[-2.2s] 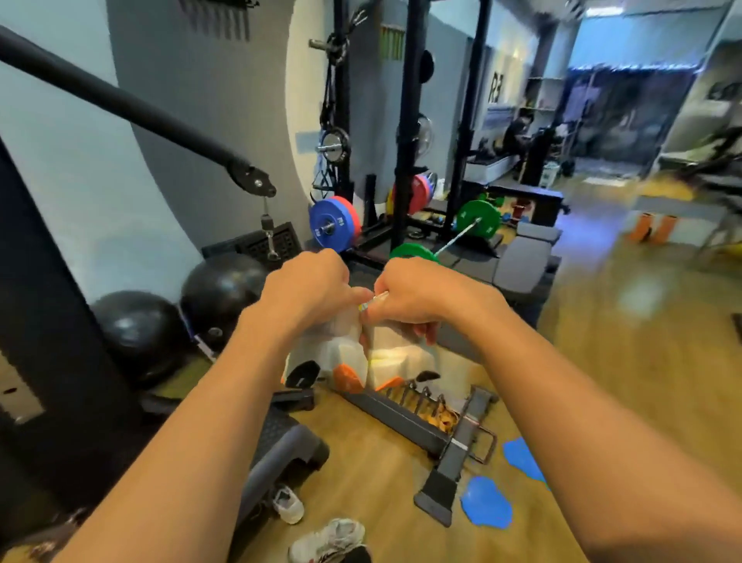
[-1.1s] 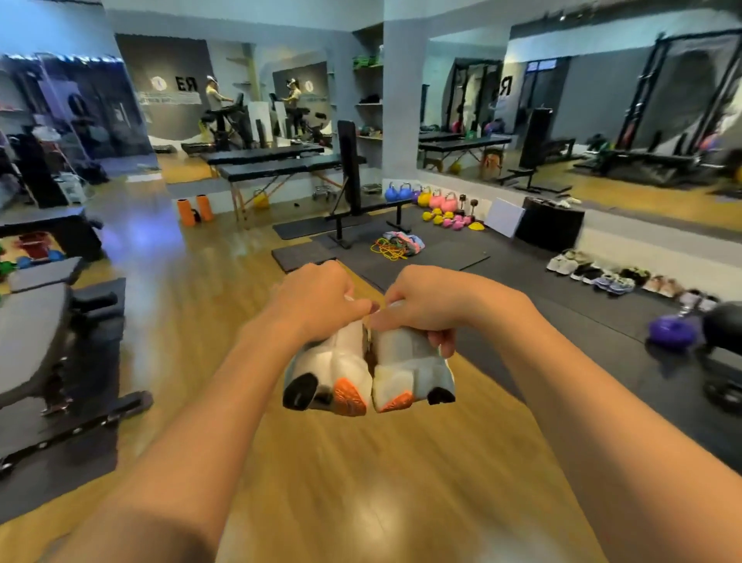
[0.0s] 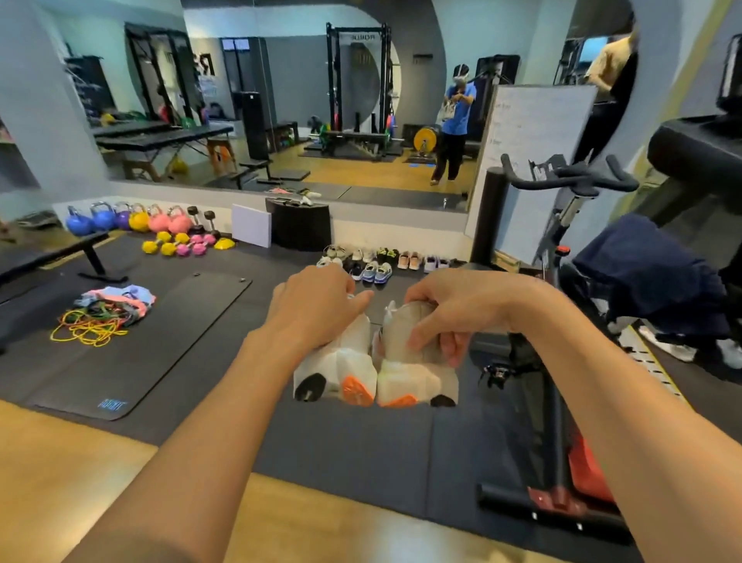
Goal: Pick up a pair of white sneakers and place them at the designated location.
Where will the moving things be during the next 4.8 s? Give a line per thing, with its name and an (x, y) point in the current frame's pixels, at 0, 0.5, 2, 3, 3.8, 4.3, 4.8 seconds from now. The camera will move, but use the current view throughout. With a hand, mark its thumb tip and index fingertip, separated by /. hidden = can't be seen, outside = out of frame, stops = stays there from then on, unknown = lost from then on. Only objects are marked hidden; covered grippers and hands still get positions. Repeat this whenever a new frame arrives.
white running sneaker with orange accents: (339, 362) (374, 233) (389, 177) (396, 253) (398, 258) (398, 249) (398, 249)
white running sneaker with orange accents: (415, 362) (412, 244) (403, 187) (406, 262) (409, 268) (408, 259) (408, 259)
left hand: (372, 286)/(339, 310) (396, 210)/(378, 220) (394, 189)/(391, 189) (396, 271)/(399, 269) (397, 275)/(399, 274) (396, 263)/(395, 264) (387, 180)/(386, 180)
right hand: (404, 345)/(401, 329) (409, 235)/(408, 227) (403, 185)/(404, 185) (406, 267)/(405, 266) (409, 275)/(408, 275) (407, 262)/(407, 262) (392, 183)/(391, 181)

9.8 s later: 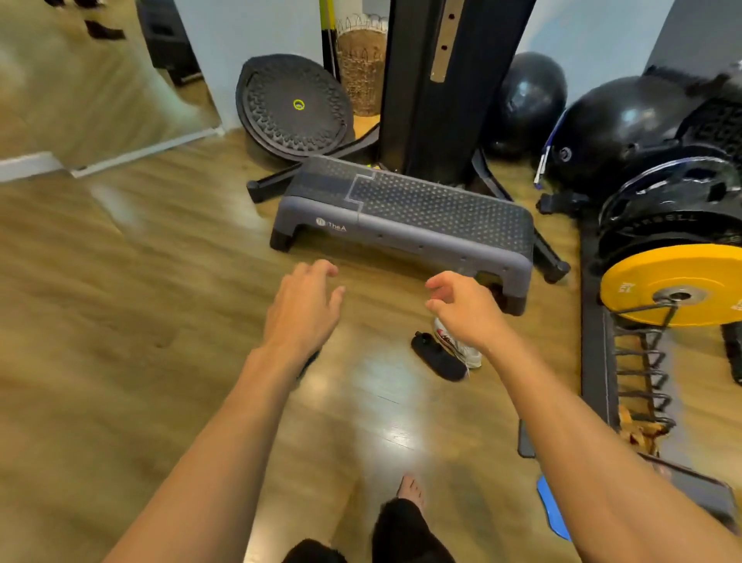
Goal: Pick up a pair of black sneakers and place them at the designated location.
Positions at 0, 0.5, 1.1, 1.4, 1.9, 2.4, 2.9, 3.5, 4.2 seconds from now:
black sneaker with pink heel stripes: (310, 362) (310, 362) (310, 362) (310, 362) (296, 360) (300, 361) (343, 330) (579, 166) hidden
black sneaker with pink heel stripes: (438, 356) (438, 356) (443, 355) (427, 350) (363, 352) (333, 354) (370, 328) (635, 200) hidden
left hand: (343, 285)/(336, 267) (380, 337)/(377, 325) (356, 358)/(353, 348) (330, 360)/(326, 353) (295, 379)/(288, 371) (291, 370)/(288, 370) (347, 306)/(350, 300) (710, 80)/(692, 73) unknown
right hand: (428, 298)/(424, 282) (403, 351)/(404, 342) (408, 348)/(416, 339) (406, 346)/(405, 345) (355, 352)/(357, 349) (324, 355)/(324, 349) (355, 317)/(361, 324) (718, 77)/(696, 64) unknown

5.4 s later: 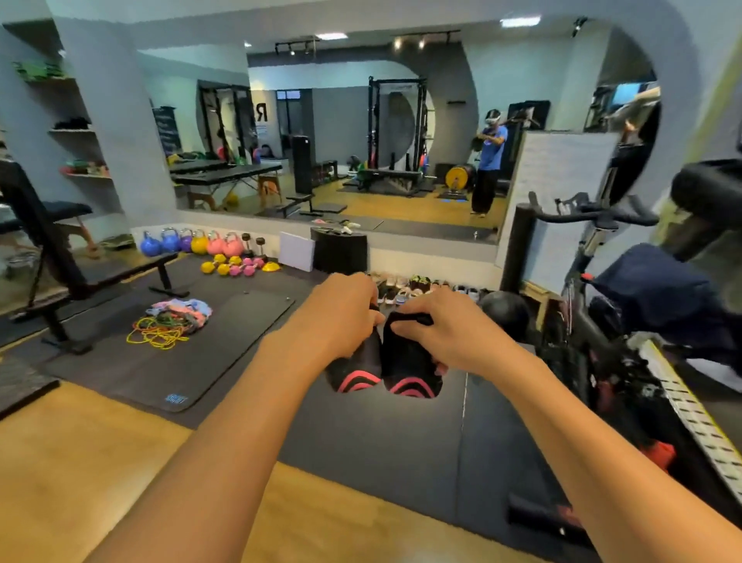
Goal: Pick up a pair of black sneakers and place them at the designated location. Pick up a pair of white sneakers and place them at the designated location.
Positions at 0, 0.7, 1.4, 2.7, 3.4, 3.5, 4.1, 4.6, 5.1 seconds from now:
black sneaker with pink heel stripes: (357, 366) (402, 223) (421, 200) (459, 234) (454, 293) (454, 295) (454, 300) (454, 269) (454, 269)
black sneaker with pink heel stripes: (410, 362) (425, 220) (434, 198) (467, 242) (463, 299) (463, 301) (463, 304) (459, 275) (459, 275)
left hand: (384, 313)/(374, 307) (417, 206)/(417, 196) (430, 191)/(430, 186) (454, 241)/(457, 238) (453, 300)/(455, 299) (455, 302)/(457, 300) (454, 308)/(455, 308) (453, 272)/(455, 272) (479, 189)/(482, 189)
right hand: (394, 320)/(386, 325) (420, 201)/(416, 205) (434, 194)/(431, 190) (467, 246)/(464, 246) (461, 304)/(460, 302) (462, 306)/(461, 304) (461, 311)/(461, 310) (460, 274)/(461, 273) (484, 193)/(486, 191)

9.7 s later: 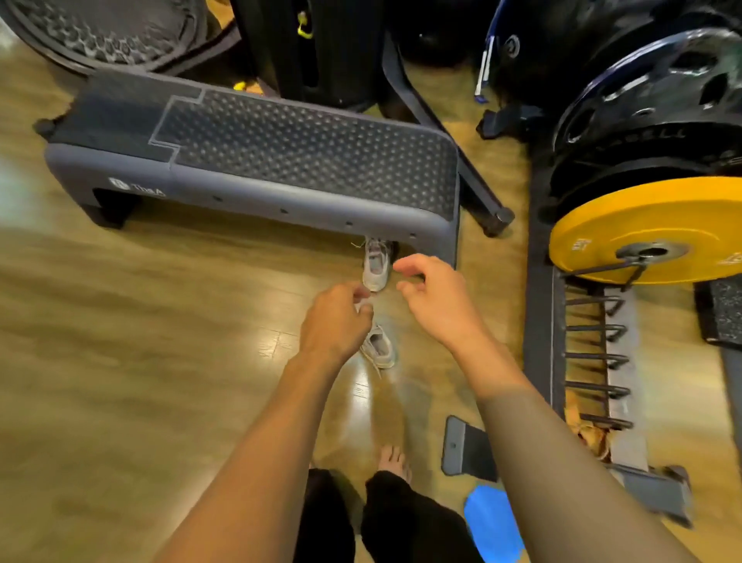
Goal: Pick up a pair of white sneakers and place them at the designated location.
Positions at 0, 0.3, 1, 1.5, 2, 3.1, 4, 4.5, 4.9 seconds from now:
white sneaker with red swoosh: (376, 342) (376, 342) (363, 324) (324, 291) (335, 329) hidden hidden hidden hidden
white sneaker with red swoosh: (377, 263) (377, 263) (377, 263) (375, 269) (372, 323) hidden hidden hidden hidden
left hand: (369, 303)/(370, 294) (377, 339)/(377, 335) (371, 338)/(363, 333) (335, 311)/(325, 294) (342, 343)/(338, 330) unknown
right hand: (400, 281)/(391, 264) (377, 315)/(370, 305) (378, 289)/(372, 281) (368, 304)/(374, 287) (358, 341)/(363, 326) unknown

